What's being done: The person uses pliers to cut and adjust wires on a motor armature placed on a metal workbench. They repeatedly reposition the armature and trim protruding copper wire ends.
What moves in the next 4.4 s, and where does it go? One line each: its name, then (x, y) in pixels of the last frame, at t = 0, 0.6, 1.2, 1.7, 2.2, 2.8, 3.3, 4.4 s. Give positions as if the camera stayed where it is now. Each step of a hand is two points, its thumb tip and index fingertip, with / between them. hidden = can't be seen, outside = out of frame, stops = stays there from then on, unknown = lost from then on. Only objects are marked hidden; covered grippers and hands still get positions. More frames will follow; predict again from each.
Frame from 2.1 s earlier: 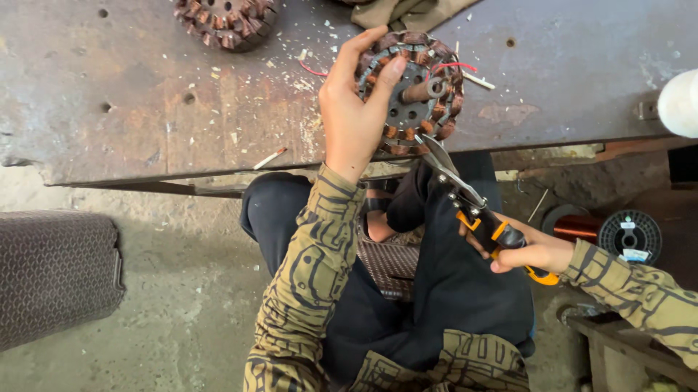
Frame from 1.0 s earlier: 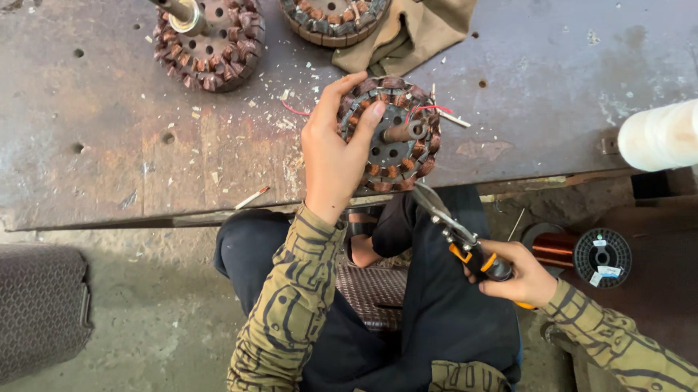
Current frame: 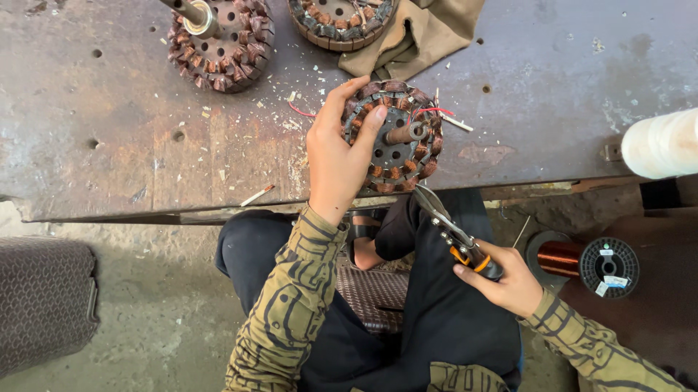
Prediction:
motor armature with copper coils and red wire: (390, 136) (392, 139) (410, 130) (376, 127) (384, 129) stops
cutting pliers with black and orange handles: (460, 241) (451, 215) (455, 198) (448, 228) (454, 232) (440, 257) (424, 243) (404, 268)
left hand: (381, 108)/(363, 79) (379, 111)/(363, 86) (402, 105)/(384, 78) (367, 98)/(349, 69) (374, 99)/(357, 70) (372, 98)/(358, 71) (374, 97)/(363, 68) (366, 99)/(346, 73)
right hand: (458, 272)/(457, 252) (420, 238)/(418, 219) (405, 233)/(402, 216) (445, 258)/(446, 240) (447, 261)/(449, 251) (443, 307)/(433, 302) (420, 293)/(407, 281) (403, 325)/(381, 299)

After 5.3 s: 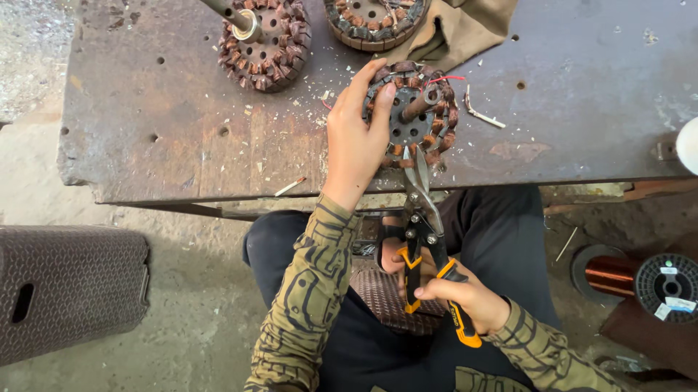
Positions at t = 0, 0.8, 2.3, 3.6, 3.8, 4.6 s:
motor armature with copper coils and red wire: (407, 115) (405, 115) (408, 121) (396, 136) stops
cutting pliers with black and orange handles: (425, 240) (424, 253) (422, 240) (415, 276) (424, 274) (421, 252)
left hand: (390, 87)/(380, 60) (380, 86)/(369, 65) (396, 98)/(384, 63) (378, 103)/(347, 88) (388, 120)/(358, 72) (387, 110)/(366, 75)
right hand: (424, 293)/(403, 265) (425, 312)/(405, 286) (430, 294)/(393, 246) (417, 326)/(404, 296) (428, 328)/(410, 304) (426, 303)/(400, 275)

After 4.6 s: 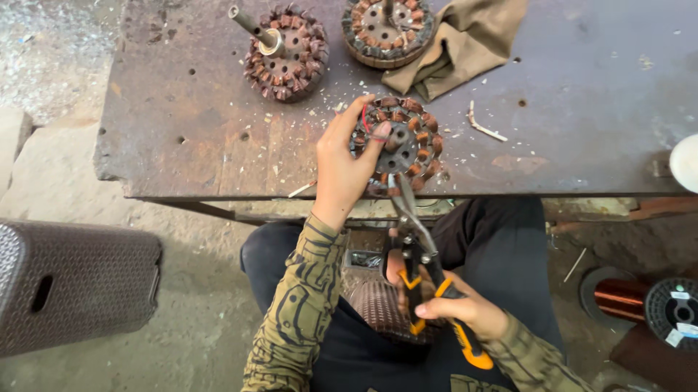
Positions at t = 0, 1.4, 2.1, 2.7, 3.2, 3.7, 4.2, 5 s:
cutting pliers with black and orange handles: (418, 259) (421, 279) (417, 259) (390, 250) (386, 257) (403, 258) (384, 250) (413, 274)
left hand: (387, 124)/(369, 92) (378, 126)/(354, 92) (377, 124)/(368, 96) (384, 124)/(375, 92) (382, 122)/(370, 96) (387, 129)/(373, 105) (385, 126)/(372, 100) (380, 125)/(349, 84)
right hand: (420, 308)/(398, 281) (423, 333)/(401, 305) (420, 314)/(400, 288) (382, 285)/(380, 272) (373, 297)/(369, 267) (390, 306)/(384, 277) (371, 265)/(379, 252) (415, 333)/(398, 310)

